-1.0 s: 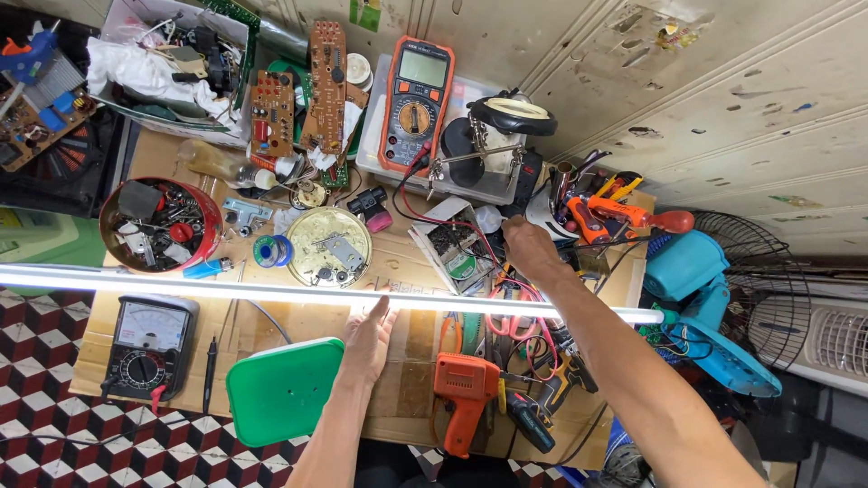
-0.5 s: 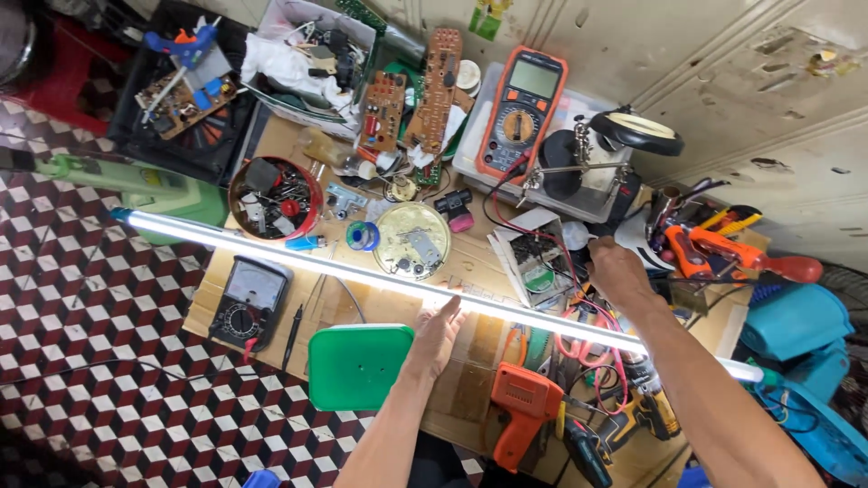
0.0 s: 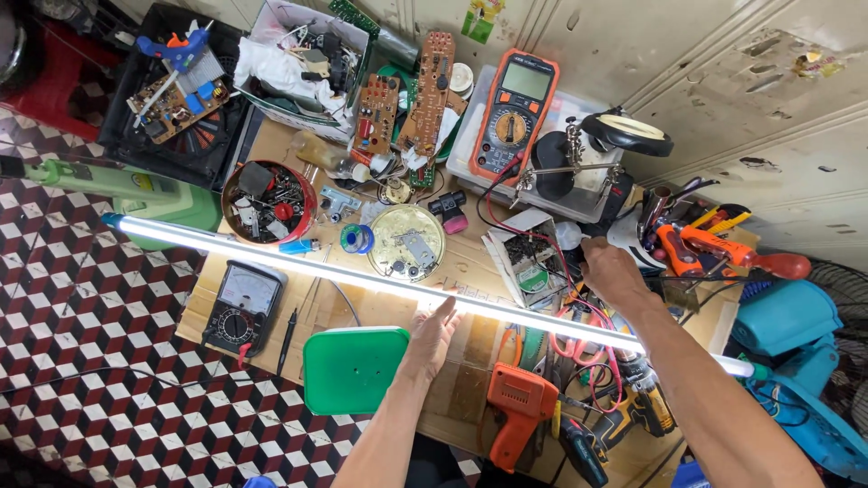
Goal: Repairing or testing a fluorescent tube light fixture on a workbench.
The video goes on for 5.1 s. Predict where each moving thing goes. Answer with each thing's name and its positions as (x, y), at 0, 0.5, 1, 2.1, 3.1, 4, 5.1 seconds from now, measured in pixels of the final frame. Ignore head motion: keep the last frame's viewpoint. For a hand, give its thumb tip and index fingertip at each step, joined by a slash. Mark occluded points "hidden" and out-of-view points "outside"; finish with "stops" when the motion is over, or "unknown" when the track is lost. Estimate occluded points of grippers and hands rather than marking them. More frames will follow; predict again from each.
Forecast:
long white tube light: (437, 298) (434, 293) (434, 295) (412, 278) (511, 301) (473, 280) (456, 278)
black power cord with alligator clips: (665, 461) (665, 461) (665, 461) (668, 469) (661, 406) stops
small green circuit board with wires: (748, 379) (748, 379) (748, 379) (748, 379) (736, 368) (734, 343) (757, 356)
left hand: (451, 299)/(454, 300) (442, 299)/(431, 282) (440, 297)/(431, 284) (417, 258)/(421, 265) (645, 367)/(634, 371) (658, 337)/(666, 316) (687, 340)/(693, 326)
right hand: (585, 266)/(588, 250) (580, 259)/(583, 241) (584, 259)/(595, 239) outside/(653, 483) (743, 385)/(756, 374) (709, 345)/(700, 342) (754, 370)/(742, 371)

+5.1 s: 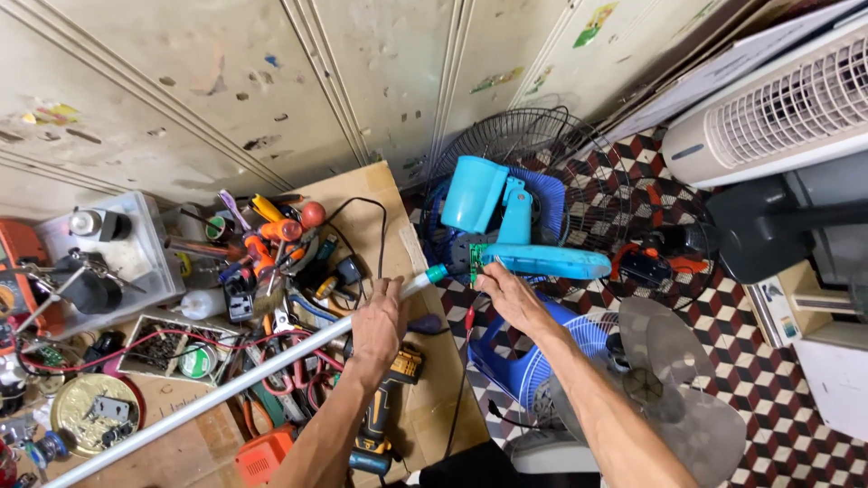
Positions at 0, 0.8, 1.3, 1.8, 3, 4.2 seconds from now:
long white tube light: (170, 423) (201, 399) stops
black power cord with alligator clips: (467, 355) (469, 369) (456, 366) (456, 349) (492, 246) (231, 348)
small green circuit board with wires: (480, 262) (496, 277) stops
left hand: (405, 303)/(403, 286) (477, 371)/(469, 357) (450, 370)/(447, 356) (446, 358)/(446, 348) (369, 408)/(374, 401) (73, 308)/(184, 264)
right hand: (480, 278)/(482, 282) (494, 328)/(489, 337) (456, 377)/(449, 348) (451, 394)/(453, 386) (540, 214)/(552, 207) outside

